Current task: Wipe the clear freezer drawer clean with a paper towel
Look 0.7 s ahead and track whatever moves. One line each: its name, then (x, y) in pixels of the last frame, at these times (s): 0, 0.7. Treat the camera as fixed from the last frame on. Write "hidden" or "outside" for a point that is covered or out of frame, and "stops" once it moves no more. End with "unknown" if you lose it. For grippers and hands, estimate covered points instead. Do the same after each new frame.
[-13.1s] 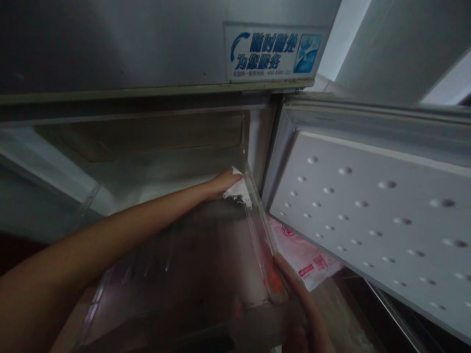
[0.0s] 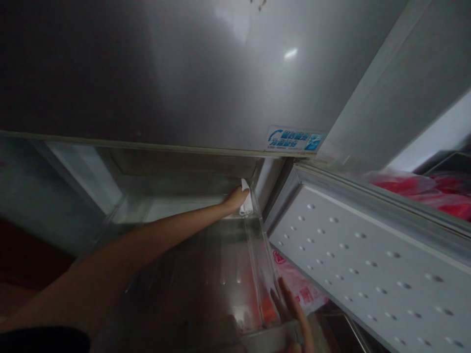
white paper towel: (257, 253) (264, 290)

